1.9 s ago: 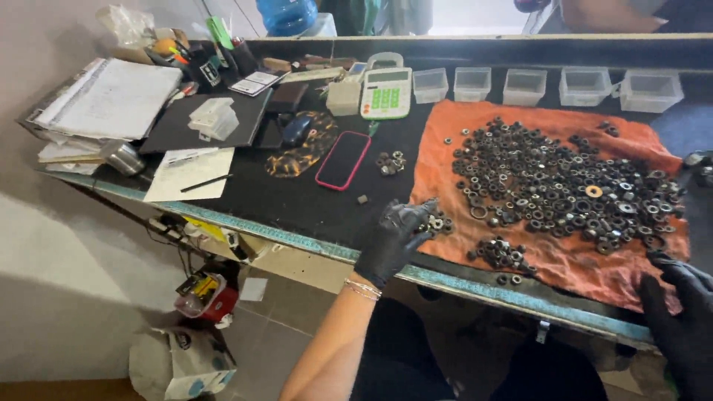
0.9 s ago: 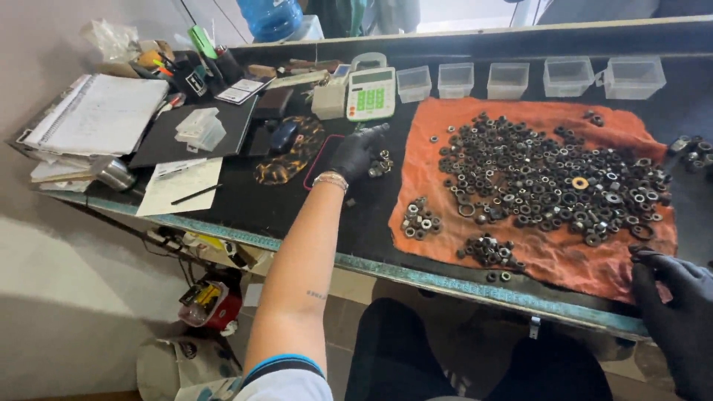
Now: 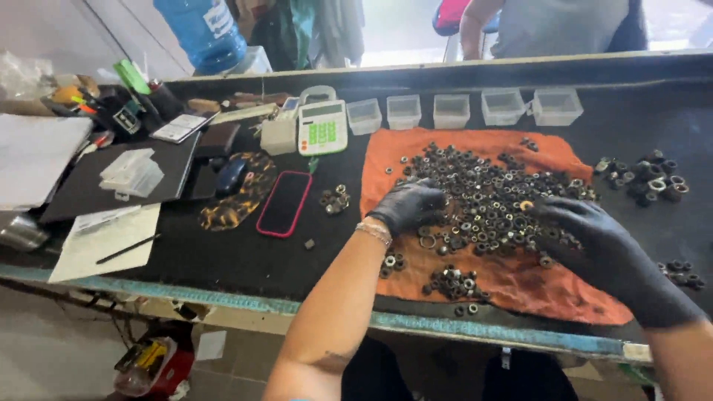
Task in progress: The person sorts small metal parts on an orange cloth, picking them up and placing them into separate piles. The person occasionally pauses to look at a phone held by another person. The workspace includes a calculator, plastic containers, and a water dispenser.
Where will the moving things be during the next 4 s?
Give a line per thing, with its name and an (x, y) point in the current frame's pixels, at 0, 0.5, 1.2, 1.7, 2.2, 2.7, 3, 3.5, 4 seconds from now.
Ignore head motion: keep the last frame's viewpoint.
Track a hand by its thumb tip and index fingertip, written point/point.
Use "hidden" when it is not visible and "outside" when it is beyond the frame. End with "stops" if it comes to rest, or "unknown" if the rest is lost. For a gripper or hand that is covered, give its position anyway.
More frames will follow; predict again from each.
small metal nut: hidden hidden hidden hidden (466, 187) (473, 190) (483, 198) (494, 207) hidden
left hand: (442, 217)/(440, 209) (444, 202)/(443, 197) (434, 201)/(434, 194) (440, 204)/(438, 201) (473, 193)/(477, 179) (482, 202)/(483, 183) (490, 209)/(491, 192) (500, 214)/(498, 197) (497, 213)/(501, 205)
right hand: (541, 244)/(532, 218) (548, 184)/(544, 173) (527, 201)/(526, 191) (513, 201)/(514, 192) (518, 202)/(514, 190) (513, 195)/(514, 185) (506, 215)/(510, 198) (500, 226)/(504, 208) (637, 241)/(643, 232)

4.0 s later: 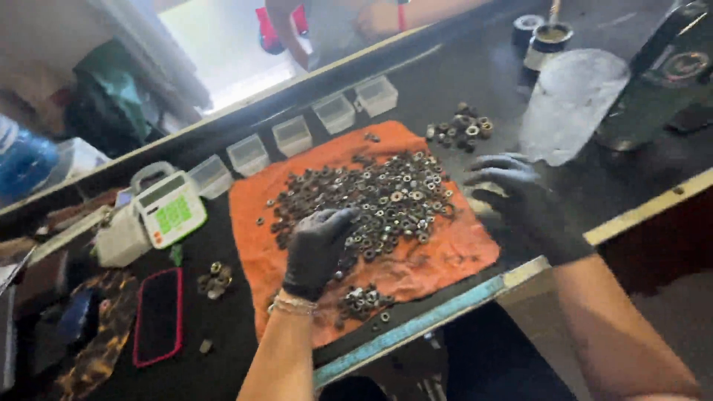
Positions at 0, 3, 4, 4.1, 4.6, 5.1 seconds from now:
small metal nut: hidden hidden hidden hidden (351, 212) (378, 231)
left hand: (356, 222)/(357, 213) (308, 222)/(320, 223) (308, 221)/(314, 217) (308, 220)/(312, 216) (352, 221)/(353, 205) (378, 251)/(380, 218)
right hand: (467, 192)/(468, 182) (518, 190)/(516, 200) (380, 376)/(351, 382) (380, 373)/(358, 372) (381, 303)/(358, 268) (379, 253)/(378, 243)

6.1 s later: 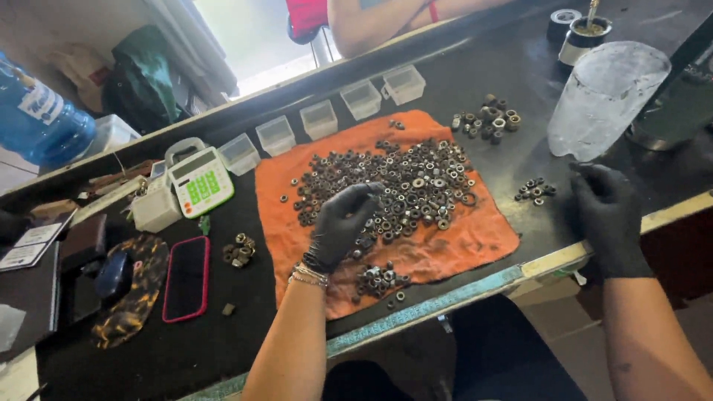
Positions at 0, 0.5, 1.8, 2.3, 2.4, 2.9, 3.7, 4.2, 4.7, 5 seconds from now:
left hand: (377, 201)/(382, 189) (325, 179)/(333, 173) (340, 213)/(337, 190) (339, 214)/(325, 193) (339, 213)/(332, 190) (335, 214)/(335, 202) (305, 186)/(311, 186) (304, 189)/(296, 186) (308, 207)/(313, 200) (308, 207)/(312, 202)
right hand: (577, 178)/(574, 167) (514, 201)/(509, 177) (368, 167)/(364, 156) (377, 166)/(366, 158) (371, 170)/(362, 161) (364, 174)/(364, 161) (330, 150)/(327, 145) (323, 158)/(333, 150) (329, 161)/(327, 154) (343, 147)/(341, 155)

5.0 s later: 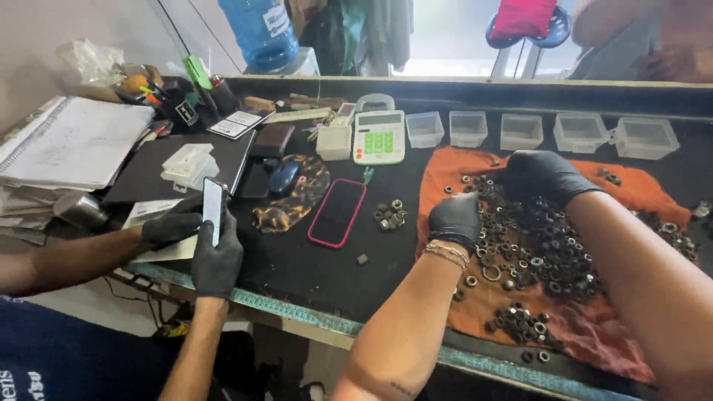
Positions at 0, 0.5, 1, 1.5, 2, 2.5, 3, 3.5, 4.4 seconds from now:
left hand: (465, 213)/(471, 210) (467, 218)/(471, 213) (467, 219)/(474, 215) (467, 217)/(473, 215) (461, 216)/(466, 216) (467, 216)/(474, 217) (509, 192)/(506, 176) (457, 153)/(442, 148) (472, 163)/(462, 159)
right hand: (519, 172)/(512, 177) (498, 177)/(497, 156) (511, 142)/(510, 139) (504, 157)/(507, 152) (518, 140)/(517, 140) (540, 161)/(519, 160) (509, 187)/(498, 168) (478, 176)/(474, 163) (498, 231)/(501, 226)

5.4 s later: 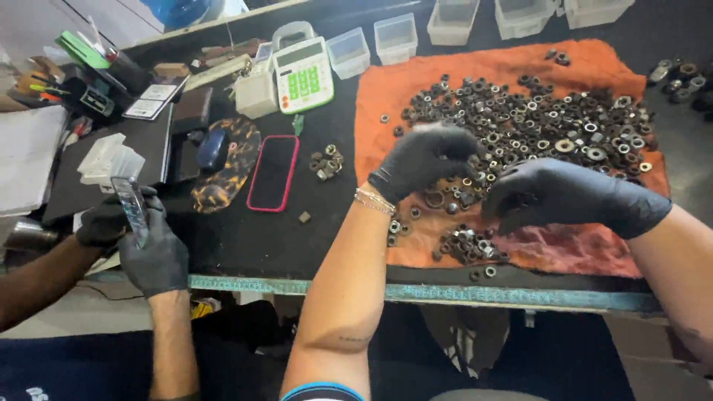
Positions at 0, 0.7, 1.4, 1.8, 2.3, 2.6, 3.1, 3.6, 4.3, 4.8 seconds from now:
left hand: (477, 169)/(479, 155) (475, 236)/(492, 234) (432, 183)/(438, 177) (439, 203)/(459, 201) (423, 210)/(440, 193) (417, 200)/(436, 188) (406, 216)/(413, 179) (444, 218)/(447, 174) (455, 166)/(445, 152) (484, 178)/(497, 153)
right hand: (499, 233)/(487, 220) (505, 222)/(500, 222) (491, 255)/(489, 247) (478, 230)/(466, 220) (466, 259)/(444, 227) (467, 267)/(444, 254) (464, 276)/(454, 264) (454, 277)/(441, 249) (482, 220)/(475, 211) (522, 160)/(507, 143)

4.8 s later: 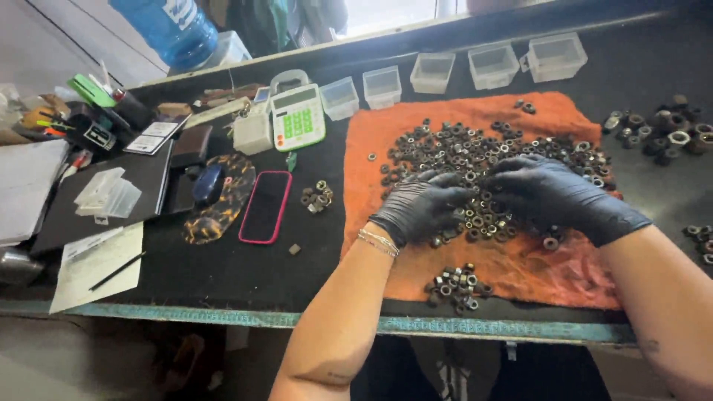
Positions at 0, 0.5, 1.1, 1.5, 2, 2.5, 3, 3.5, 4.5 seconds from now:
left hand: (461, 218)/(472, 195) (442, 213)/(449, 195) (447, 202)/(438, 194) (449, 201)/(448, 193) (414, 178)/(420, 155) (426, 181)/(428, 160) (462, 192)/(451, 171) (447, 188)/(450, 181) (468, 231)/(476, 220)
right hand: (494, 201)/(481, 185) (483, 209)/(473, 198) (486, 199)/(475, 185) (479, 210)/(474, 198) (513, 173)/(509, 151) (504, 183)/(500, 176) (504, 180)/(515, 181) (501, 187)/(497, 170) (497, 189)/(491, 178)

